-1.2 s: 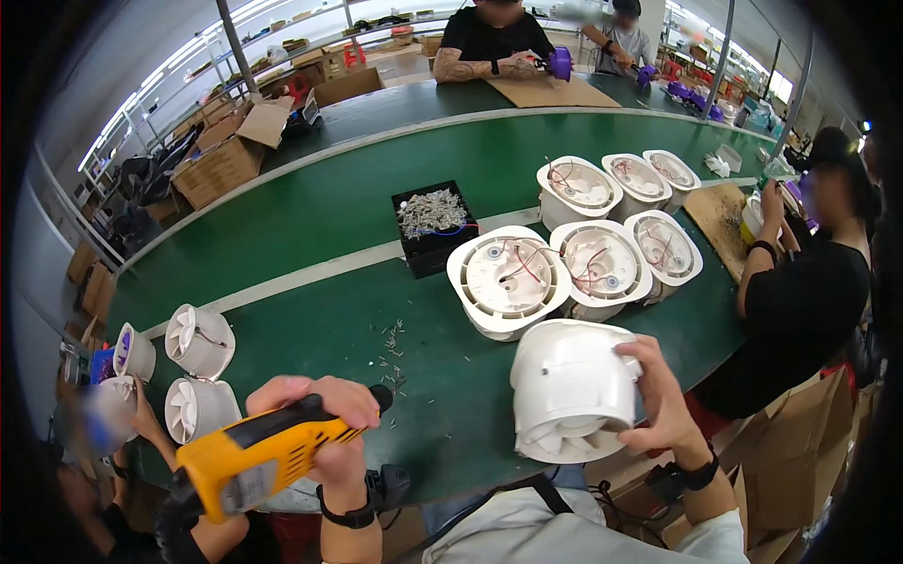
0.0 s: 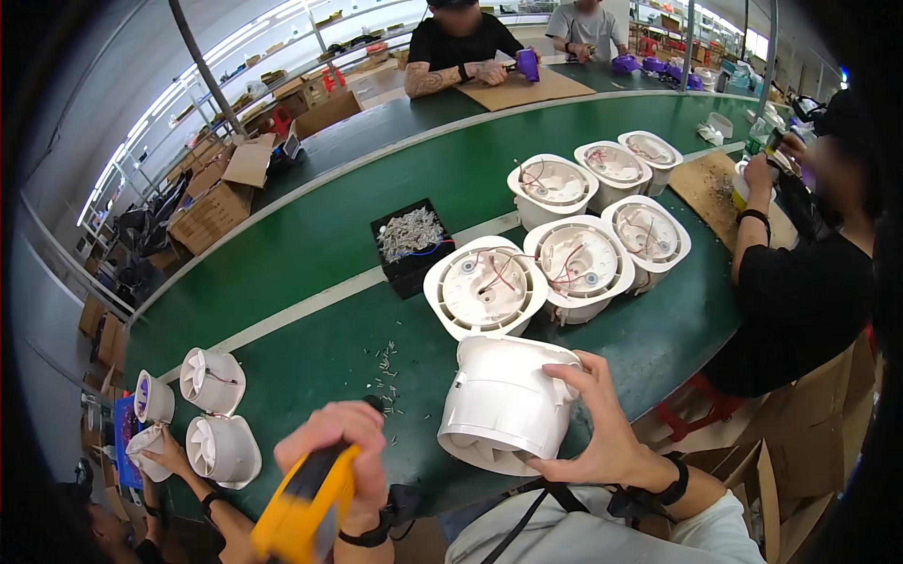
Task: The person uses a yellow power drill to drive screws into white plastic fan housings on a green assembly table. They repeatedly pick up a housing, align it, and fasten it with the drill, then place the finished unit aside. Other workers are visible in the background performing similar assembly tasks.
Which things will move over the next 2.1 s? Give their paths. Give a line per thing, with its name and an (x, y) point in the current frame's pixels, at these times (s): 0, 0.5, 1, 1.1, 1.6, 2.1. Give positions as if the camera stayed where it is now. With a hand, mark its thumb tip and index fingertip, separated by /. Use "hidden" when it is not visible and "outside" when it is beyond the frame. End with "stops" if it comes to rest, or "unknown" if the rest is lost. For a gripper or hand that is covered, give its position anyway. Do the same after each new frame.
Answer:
yellow power drill: (310, 501) (364, 515) (369, 514) (369, 513) (348, 520) (297, 529)
white plastic fan housing: (508, 403) (497, 409) (496, 409) (496, 409) (497, 404) (452, 406)
left hand: (373, 463)/(328, 429) outside/(316, 559) outside/(333, 552) outside/(333, 552) outside/(311, 538) (308, 563)/(277, 520)

